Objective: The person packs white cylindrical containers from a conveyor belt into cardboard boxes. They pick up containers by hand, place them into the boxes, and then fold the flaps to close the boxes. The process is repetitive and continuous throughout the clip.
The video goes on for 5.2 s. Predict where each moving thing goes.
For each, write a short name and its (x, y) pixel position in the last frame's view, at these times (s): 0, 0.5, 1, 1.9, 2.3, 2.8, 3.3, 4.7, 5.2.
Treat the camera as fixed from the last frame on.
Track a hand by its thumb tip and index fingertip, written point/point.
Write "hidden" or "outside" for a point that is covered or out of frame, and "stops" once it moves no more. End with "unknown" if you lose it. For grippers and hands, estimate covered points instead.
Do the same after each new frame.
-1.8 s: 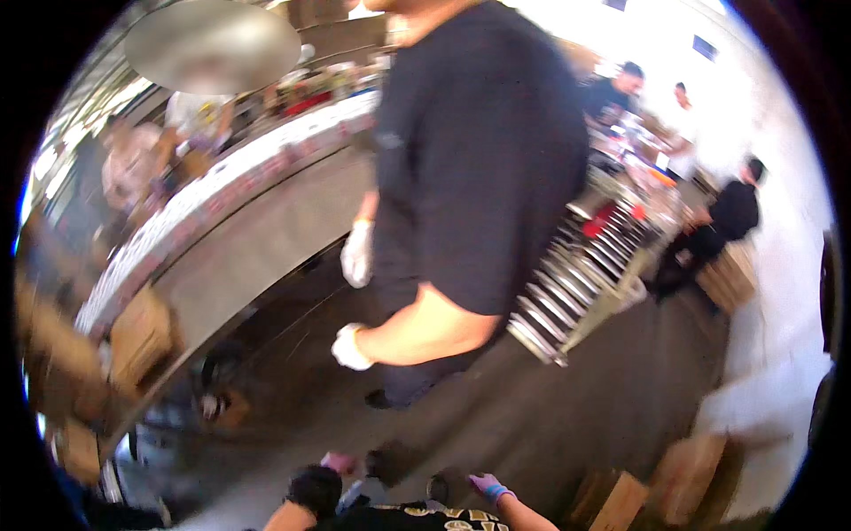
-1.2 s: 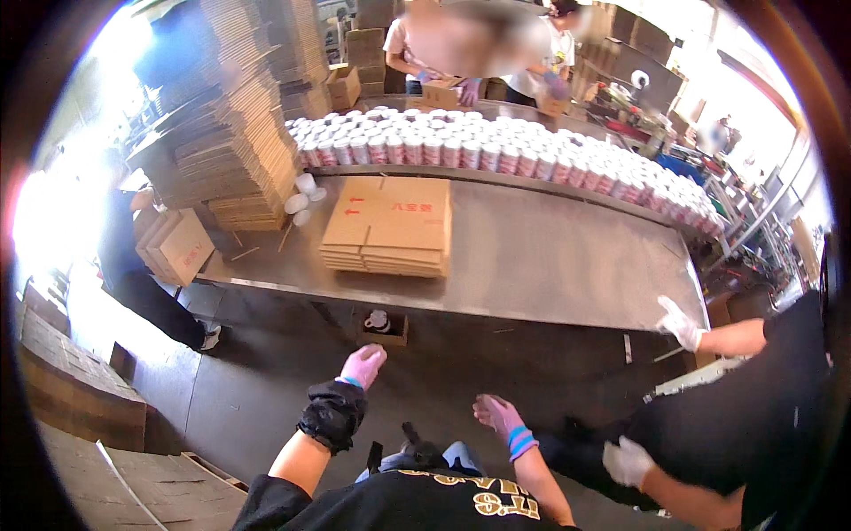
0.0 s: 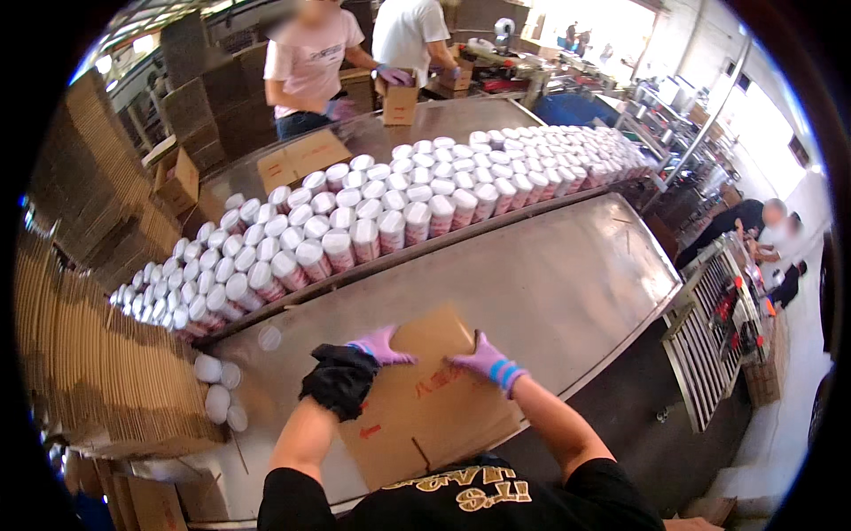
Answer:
stack of flattened cardboard boxes: (423, 405) (378, 372) stops
cardboard box with red print: (423, 396) (423, 417) (389, 366) (408, 391) (431, 418) (432, 424) stops
bunch of white-lidded cans: hidden hidden hidden hidden (383, 232) (366, 248) (379, 346) hidden hidden
bunch of white-lidded cans: hidden hidden hidden hidden hidden hidden (321, 254) hidden (444, 411)
left hand: (405, 357)/(387, 323) (399, 382)/(395, 376) (365, 440)/(354, 403) (354, 341)/(336, 309) (447, 429)/(456, 389) (357, 263)/(357, 241) (385, 349)/(386, 347) (357, 368)/(352, 352) (355, 440)/(379, 432)
right hand: (450, 356)/(481, 333) (471, 349)/(490, 315) (442, 333)/(461, 325) (485, 415)/(465, 376) (487, 353)/(469, 323) (387, 274)/(368, 234) (397, 360)/(382, 342) (418, 340)/(412, 325) (531, 421)/(505, 409)

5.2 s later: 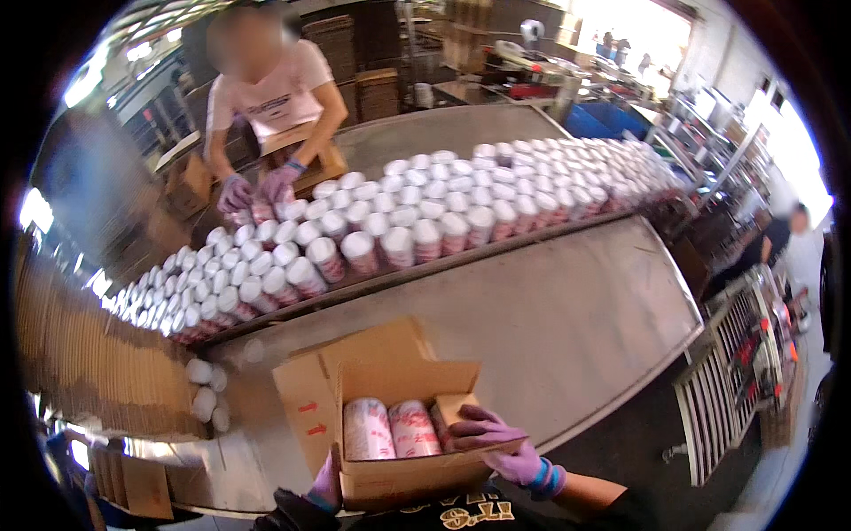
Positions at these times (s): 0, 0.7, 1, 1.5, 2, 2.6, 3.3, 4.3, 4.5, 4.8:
cardboard box with red print: (410, 438) (652, 367) (658, 374) stops
cardboard box with red print: (348, 369) (348, 369) (384, 448) (371, 453) (325, 460) (335, 470) (293, 410) stops
bunch of white-lidded cans: (406, 430) (649, 363) (668, 366) stops
bunch of white-lidded cans: hidden hidden hidden hidden hidden (375, 258) (375, 258) (376, 431) hidden hidden
bunch of white-lidded cans: hidden hidden hidden hidden hidden hidden hidden (315, 265) (315, 265) (331, 287)
left hand: (333, 441)/(357, 437) (516, 311)/(507, 287) (396, 392)/(383, 368) (376, 406)/(373, 395) (344, 501)/(317, 477) (304, 405)/(293, 390) (376, 321)/(362, 297) (378, 395)/(385, 403) (334, 295)/(323, 261) (330, 308)/(322, 272)
right hand: (478, 457)/(458, 440) (654, 410)/(667, 389) (489, 408)/(509, 368) (481, 358)/(498, 327) (379, 429)/(397, 416) (428, 456)/(421, 382) (392, 277)/(377, 228) (384, 432)/(396, 422) (349, 298)/(342, 253) (364, 311)/(339, 269)

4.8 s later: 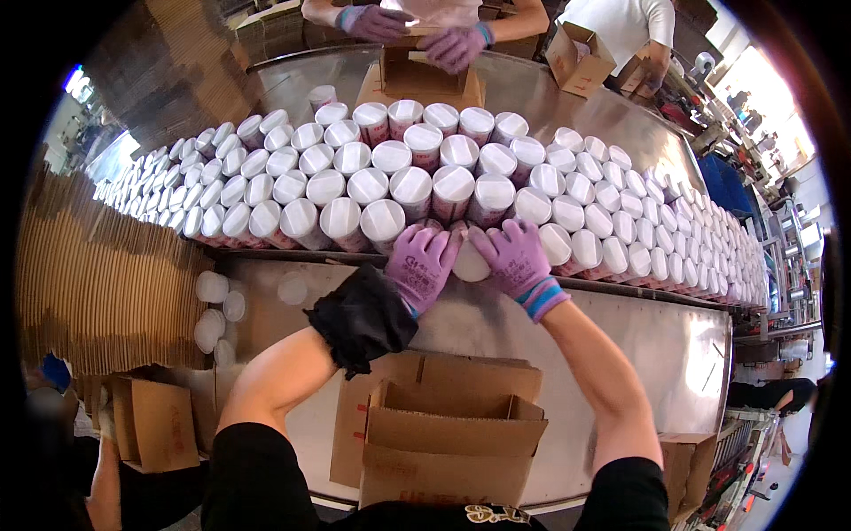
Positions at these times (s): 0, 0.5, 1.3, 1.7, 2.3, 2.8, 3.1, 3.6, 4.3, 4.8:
cardboard box with red print: (449, 449) (449, 449) (535, 480) (642, 490) (640, 513) stops
cardboard box with red print: hidden hidden (394, 359) (394, 359) (408, 429) (466, 489) (436, 435) (418, 468) (413, 476) (402, 484)
bunch of white-lidded cans: (469, 259) (450, 433) (557, 500) (648, 496) (650, 507) stops
left hand: (445, 272)/(457, 230) (460, 419)/(449, 401) (454, 447)/(472, 442) (604, 407)/(607, 384) (425, 438)/(424, 414) (382, 506)/(408, 512) outside/(324, 491) (337, 482)/(335, 432) (409, 478)/(425, 432) (352, 250)/(363, 220)
right hand: (478, 288)/(475, 231) (459, 447)/(455, 412) outside outside/(632, 518) (457, 446)/(518, 414) outside (424, 499)/(442, 478) outside/(502, 462) (472, 344)/(476, 289) (379, 277)/(380, 220)

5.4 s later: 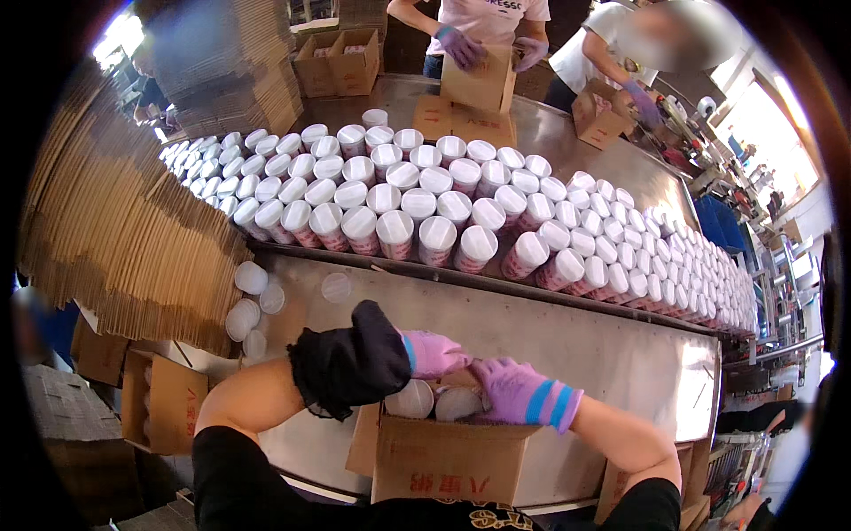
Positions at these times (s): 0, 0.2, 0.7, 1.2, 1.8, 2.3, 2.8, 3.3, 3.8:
cardboard box with red print: (449, 458) (449, 458) (449, 458) (449, 458) (449, 458) (560, 497) (607, 500) (678, 476) (690, 485)
cardboard box with red print: hidden hidden hidden hidden hidden (472, 444) (472, 444) (472, 444) (428, 485)
bunch of white-lidded cans: (455, 401) (456, 429) hidden hidden hidden hidden hidden hidden hidden
bunch of white-lidded cans: (436, 242) (436, 242) (478, 249) (464, 380) (527, 460) (572, 514) (615, 508) hidden hidden
left hand: (460, 387)/(455, 376) (464, 429)/(460, 420) (449, 258)/(461, 214) (441, 410)/(445, 356) (376, 399)/(378, 393) (491, 450)/(497, 453) (591, 504)/(579, 486) (585, 408)/(586, 363) (449, 445)/(454, 400)
right hand: (466, 416)/(472, 371) (467, 445)/(471, 432) (480, 288)/(487, 227) (466, 404)/(468, 355) (526, 395)/(537, 363) outside outside (661, 503)/(690, 507) (481, 471)/(524, 443)

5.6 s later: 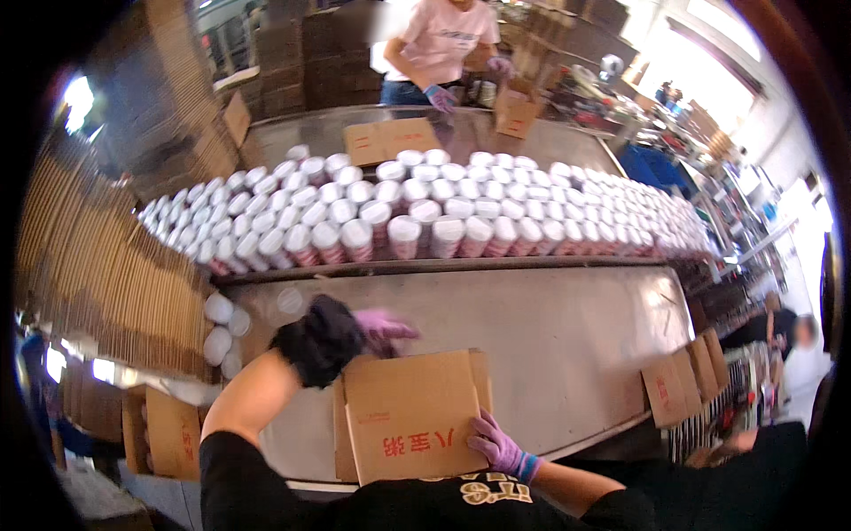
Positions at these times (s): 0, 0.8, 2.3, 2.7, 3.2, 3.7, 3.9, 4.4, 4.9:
cardboard box with red print: (415, 414) (409, 416) (409, 416) (409, 416) (464, 422) (641, 423) (650, 430) stops
cardboard box with red print: hidden hidden hidden hidden (378, 393) (378, 393) (389, 407) (397, 432) (367, 371)
bunch of white-lidded cans: (445, 238) (415, 241) hidden hidden hidden hidden hidden hidden hidden
bunch of white-lidded cans: hidden hidden (394, 361) (426, 387) (467, 417) (649, 414) (655, 422) (655, 422) hidden
left hand: (409, 345)/(406, 343) (408, 282)/(422, 256) (382, 358)/(383, 338) (381, 364)/(392, 358) (377, 414)/(400, 412) (567, 382)/(567, 355) (405, 360)/(398, 326) (393, 408)/(391, 404) (309, 421)/(294, 400)
right hand: (468, 460)/(464, 441) (423, 255)/(416, 223) (411, 364)/(393, 324) (409, 372)/(410, 347) (530, 472)/(522, 437) (630, 469)/(643, 452) (659, 450)/(676, 427) (445, 421)/(485, 390) (459, 380)/(491, 379)

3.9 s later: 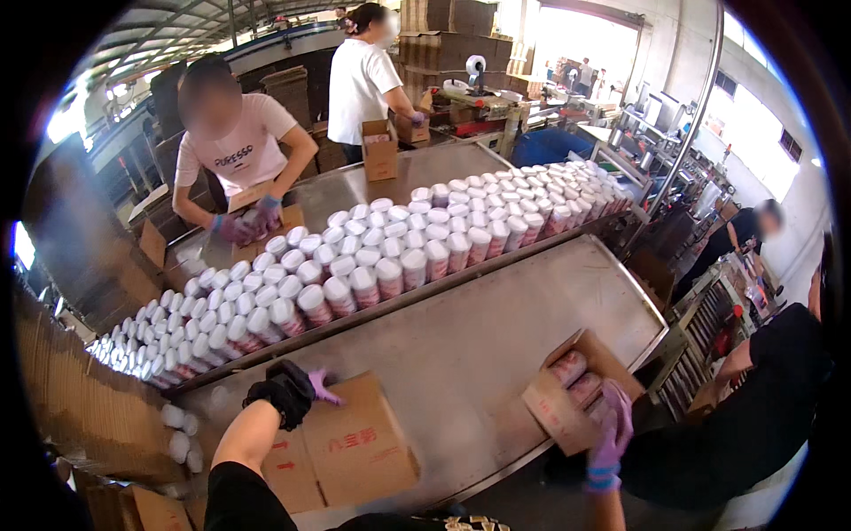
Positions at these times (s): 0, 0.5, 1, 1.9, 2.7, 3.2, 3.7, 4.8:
cardboard box with red print: (339, 443) (352, 463) (271, 404) (322, 470) (366, 496) stops
bunch of white-lidded cans: hidden hidden hidden (257, 329) (262, 321) (250, 394) hidden hidden
bunch of white-lidded cans: hidden hidden hidden hidden hidden (254, 311) (254, 311) (280, 465)
left hand: (342, 402)/(334, 377) (339, 443)/(338, 440) (256, 453)/(240, 438) (265, 395)/(258, 379) (282, 345)/(267, 308) (283, 437)/(275, 396) (266, 381)/(259, 360) (291, 457)/(303, 453)
right hand: (593, 415)/(607, 386) (394, 446)/(425, 410) (321, 396)/(340, 390) (371, 493)/(347, 460) (294, 340)/(277, 298) (310, 427)/(290, 391) (286, 374)/(286, 357) (295, 457)/(308, 450)

